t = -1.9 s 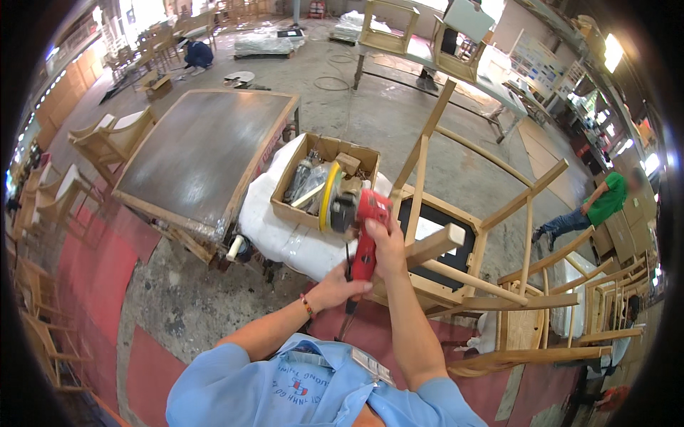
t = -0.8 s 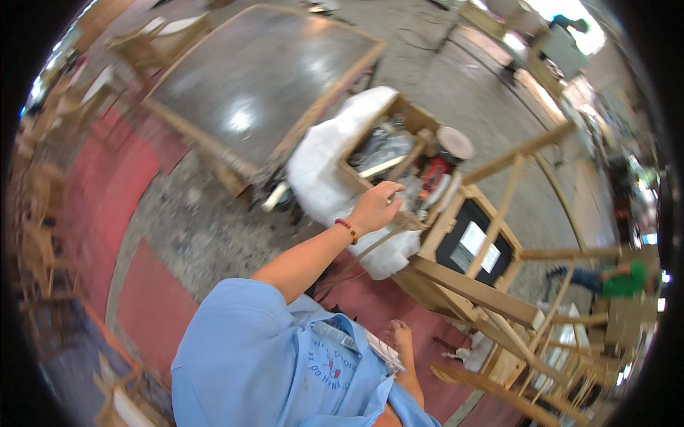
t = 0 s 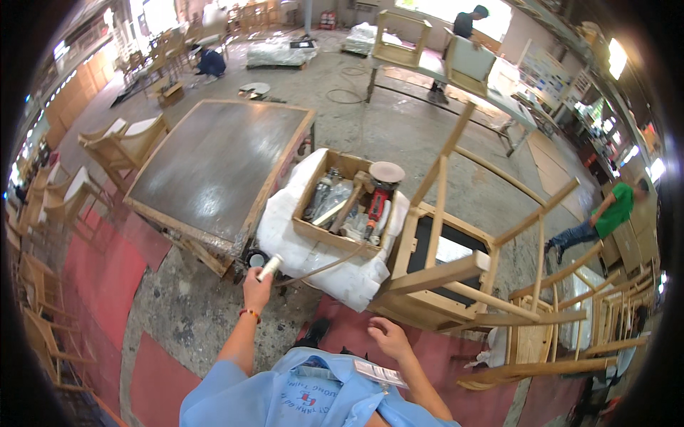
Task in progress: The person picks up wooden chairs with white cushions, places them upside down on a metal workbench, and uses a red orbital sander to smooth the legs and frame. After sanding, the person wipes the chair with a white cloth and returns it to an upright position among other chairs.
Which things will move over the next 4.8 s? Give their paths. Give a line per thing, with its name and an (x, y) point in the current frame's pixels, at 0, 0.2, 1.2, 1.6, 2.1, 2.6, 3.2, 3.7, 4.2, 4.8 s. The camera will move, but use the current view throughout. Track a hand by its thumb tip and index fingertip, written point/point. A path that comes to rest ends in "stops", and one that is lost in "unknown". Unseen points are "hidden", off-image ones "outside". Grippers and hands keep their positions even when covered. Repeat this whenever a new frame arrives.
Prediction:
white cloth roll: (269, 268) (343, 307) (525, 309) (539, 283) (505, 251) (503, 255) (500, 265) (608, 319) (595, 311) (612, 299)
wooden chair with white cushion: (449, 256) (449, 256) (449, 256) (451, 256) (449, 250) (450, 252) (450, 252) (463, 258) (475, 263) (477, 257)
left hand: (270, 275)/(264, 271) (335, 312)/(332, 296) (451, 255)/(450, 249) (461, 278)/(459, 265) (473, 287)/(471, 269) (470, 289)/(468, 271) (467, 293)/(470, 272) (459, 274)/(457, 262) (459, 267)/(447, 254) (464, 279)/(450, 261)
right hand: (371, 331)/(372, 322) (361, 336)/(366, 317) (515, 313)/(527, 304) (532, 280)/(536, 274) (492, 257)/(507, 244) (494, 258)/(510, 245) (495, 266)/(511, 253) (607, 315)/(609, 317) (595, 309)/(600, 307) (608, 291)/(611, 293)

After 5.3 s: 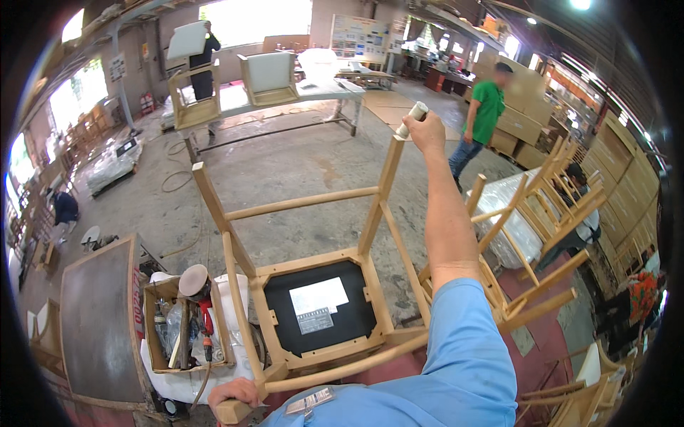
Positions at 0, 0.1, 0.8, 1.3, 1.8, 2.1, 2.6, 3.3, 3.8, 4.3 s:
white cloth roll: (411, 121) (406, 119) (412, 121) (285, 114) (203, 138) (205, 146) (194, 281) (171, 400) (175, 403) (175, 406)
wooden chair with white cushion: (318, 304) (320, 298) (316, 290) (289, 310) (283, 317) (283, 315) (334, 318) (281, 340) (285, 334) (283, 343)
left hand: (242, 426)/(243, 398) (247, 420)/(246, 393) (240, 418)/(243, 393) outside/(256, 397) outside/(260, 396) outside/(260, 398) (180, 319)/(209, 307) (178, 403)/(176, 403) (179, 405)/(179, 411) (183, 416)/(181, 424)
right hand: (405, 118)/(416, 119) (399, 119)/(410, 119) (403, 124)/(411, 121) (278, 118)/(287, 113) (196, 145)/(205, 134) (200, 147)/(211, 136) (193, 285)/(188, 261) (338, 337)/(332, 320) (352, 333)/(348, 322) (332, 329)/(331, 321)

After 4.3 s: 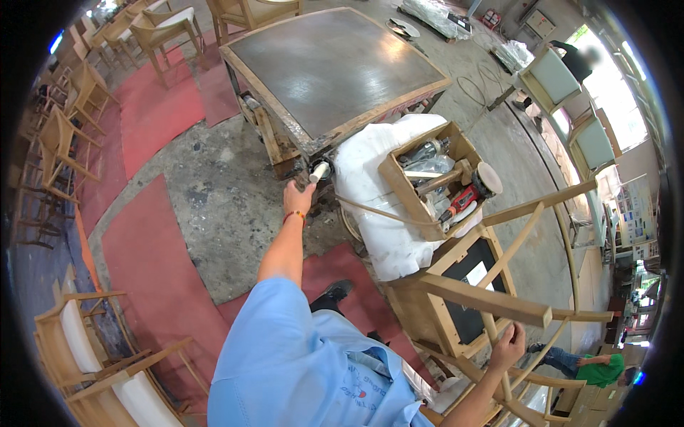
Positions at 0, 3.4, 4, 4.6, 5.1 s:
wooden chair with white cushion: (167, 29) (167, 29) (167, 27) (168, 32) (160, 61)
left hand: (313, 185)/(293, 182) (135, 51)/(135, 55) (136, 24)/(131, 31) (134, 35)/(135, 36) (113, 53)/(111, 56)
right hand: (513, 327)/(515, 323) outside (197, 55)/(201, 57) (193, 33)/(197, 35) (195, 34)/(195, 43)

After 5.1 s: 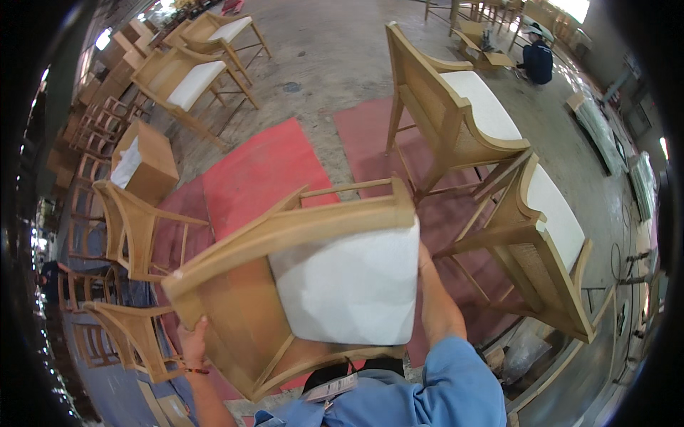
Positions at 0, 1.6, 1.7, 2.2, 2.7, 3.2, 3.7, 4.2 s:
wooden chair with white cushion: (326, 280) outside outside hidden hidden hidden hidden hidden
right hand: (409, 235)/(402, 247) outside outside unknown

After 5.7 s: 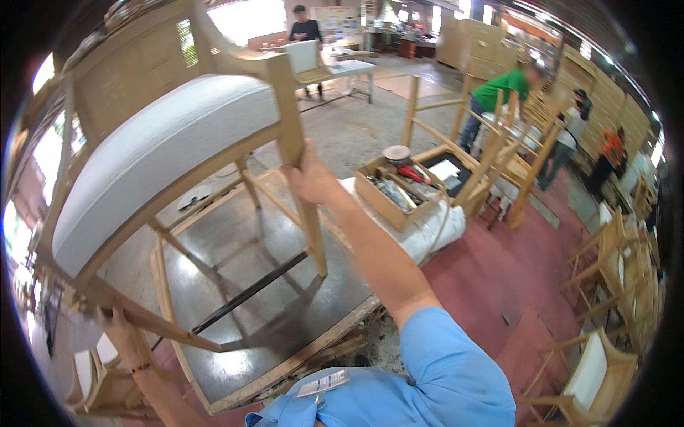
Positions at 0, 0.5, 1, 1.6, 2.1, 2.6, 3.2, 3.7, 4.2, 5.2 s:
wooden chair with white cushion: (176, 171) (176, 170) (176, 166) (189, 162) (183, 171) (155, 168) stops
left hand: (111, 295)/(106, 290) (99, 282)/(96, 280) (101, 280)/(99, 277) (107, 276)/(105, 275) (110, 280)/(105, 276) (345, 331)/(342, 322) (496, 240)/(492, 238) (502, 195)/(497, 194) (511, 163)/(494, 151) (513, 148)/(510, 143)
right hand: (284, 166)/(303, 143) (290, 166)/(306, 146) (296, 161)/(304, 144) (298, 162)/(308, 145) (333, 221)/(335, 207) (481, 425)/(481, 426) (490, 344)/(489, 346) (522, 285)/(520, 290) (533, 255)/(531, 259) (488, 189)/(485, 185)

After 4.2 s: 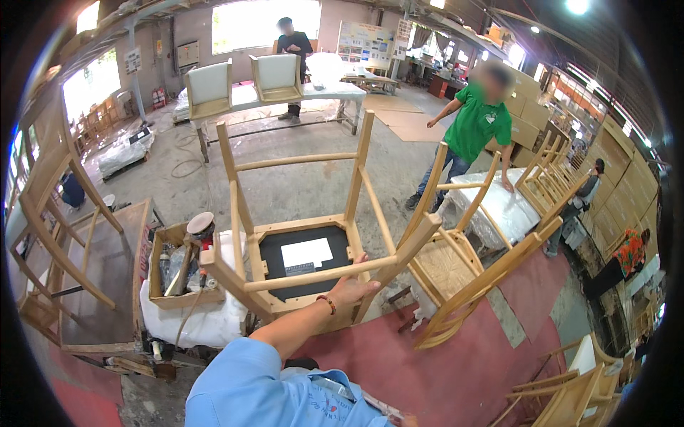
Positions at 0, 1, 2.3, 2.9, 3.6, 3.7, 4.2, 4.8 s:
wooden chair with white cushion: (306, 259) (310, 256) (371, 345) (398, 372) outside outside outside outside
left hand: (379, 286)/(363, 254) (399, 261)/(400, 248) outside unknown
right hand: (398, 409)/(396, 411) (361, 300)/(368, 289) (437, 370)/(423, 371) (438, 422)/(420, 418) outside outside outside outside

